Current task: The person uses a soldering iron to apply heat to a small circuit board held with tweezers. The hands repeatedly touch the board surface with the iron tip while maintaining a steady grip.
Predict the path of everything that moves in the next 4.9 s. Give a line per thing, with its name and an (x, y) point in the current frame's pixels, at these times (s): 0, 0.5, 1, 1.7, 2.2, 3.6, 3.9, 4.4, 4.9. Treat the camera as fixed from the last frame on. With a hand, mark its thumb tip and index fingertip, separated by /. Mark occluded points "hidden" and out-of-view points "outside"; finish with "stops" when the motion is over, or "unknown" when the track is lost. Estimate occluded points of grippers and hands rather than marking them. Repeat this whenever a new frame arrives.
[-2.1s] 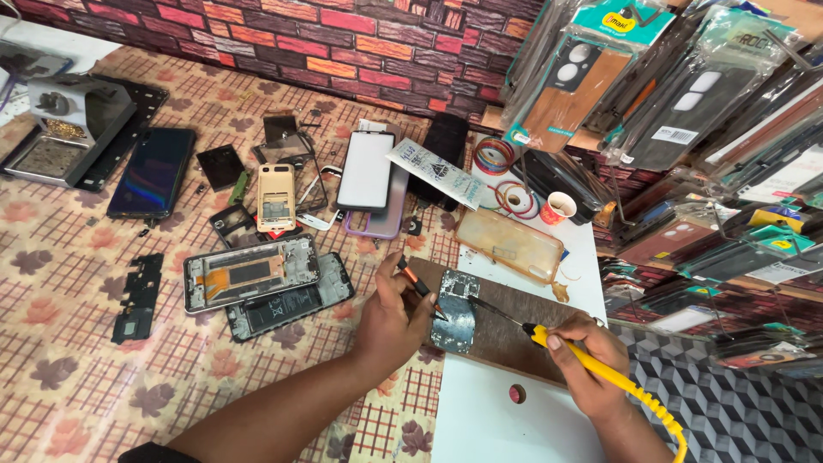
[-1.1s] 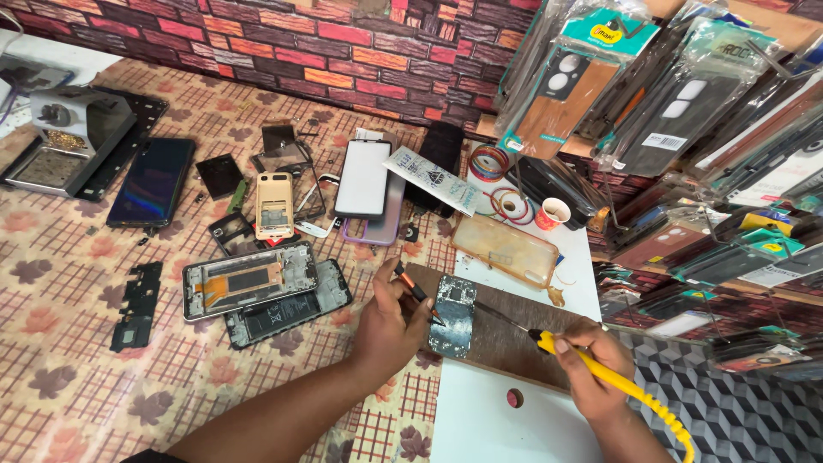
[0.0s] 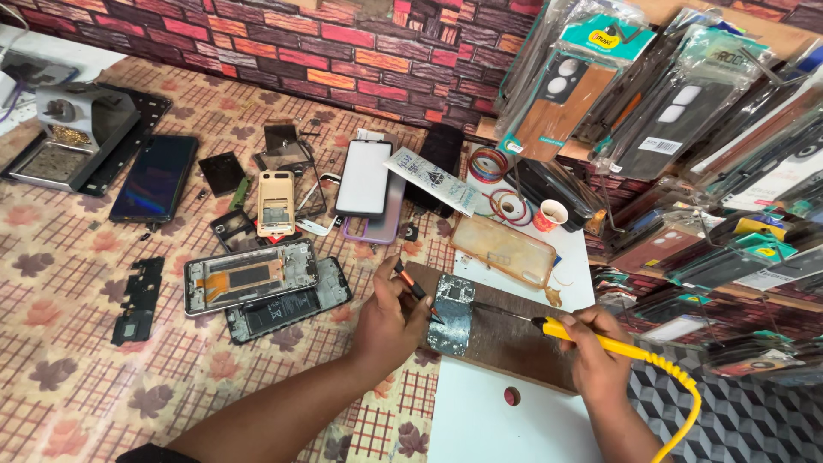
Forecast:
yellow soldering iron: (575, 336) (575, 343) (572, 346) (574, 344) (571, 345) (567, 345) stops
right hand: (573, 323)/(570, 325) (570, 332)/(572, 336) (567, 335)/(571, 341) (570, 333)/(572, 337) (568, 334)/(571, 341) (561, 333)/(563, 337) (559, 334)/(562, 337) (552, 335)/(554, 337) (553, 336)/(555, 337)

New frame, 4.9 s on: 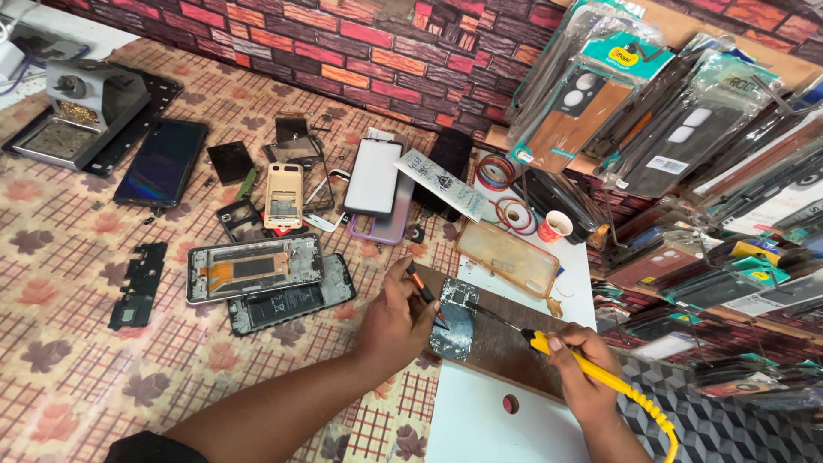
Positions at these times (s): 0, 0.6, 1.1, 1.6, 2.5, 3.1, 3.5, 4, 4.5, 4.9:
orange and black precision tool: (423, 291) (433, 301) (437, 321) stops
left hand: (434, 305)/(405, 259) (443, 317)/(423, 274) (448, 324)/(445, 301) stops
right hand: (554, 345)/(557, 346) (554, 343)/(556, 342) (551, 341)/(558, 342) (548, 344)/(557, 344) (549, 347)/(558, 352) (552, 347)/(560, 352) (553, 348)/(562, 356) (559, 347)/(570, 354) (570, 336)/(579, 343) (566, 338)/(578, 347)

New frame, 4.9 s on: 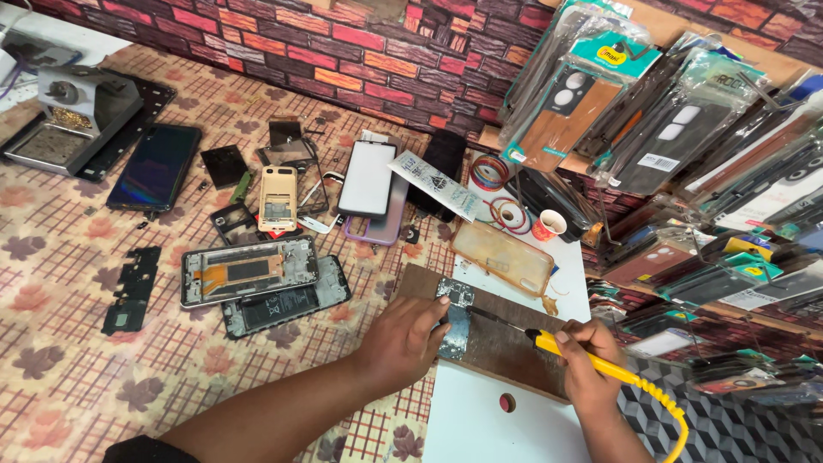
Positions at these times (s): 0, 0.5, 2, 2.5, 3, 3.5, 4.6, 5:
yellow soldering iron: (567, 352) (568, 353) (559, 359) (547, 372) (554, 366) (552, 366) (569, 355) (568, 355)
right hand: (562, 338)/(574, 346) (564, 339)/(574, 347) (554, 345)/(563, 352) (537, 360)/(552, 365) (546, 354)/(557, 360) (544, 353)/(553, 359) (565, 341)/(575, 349) (565, 341)/(574, 351)

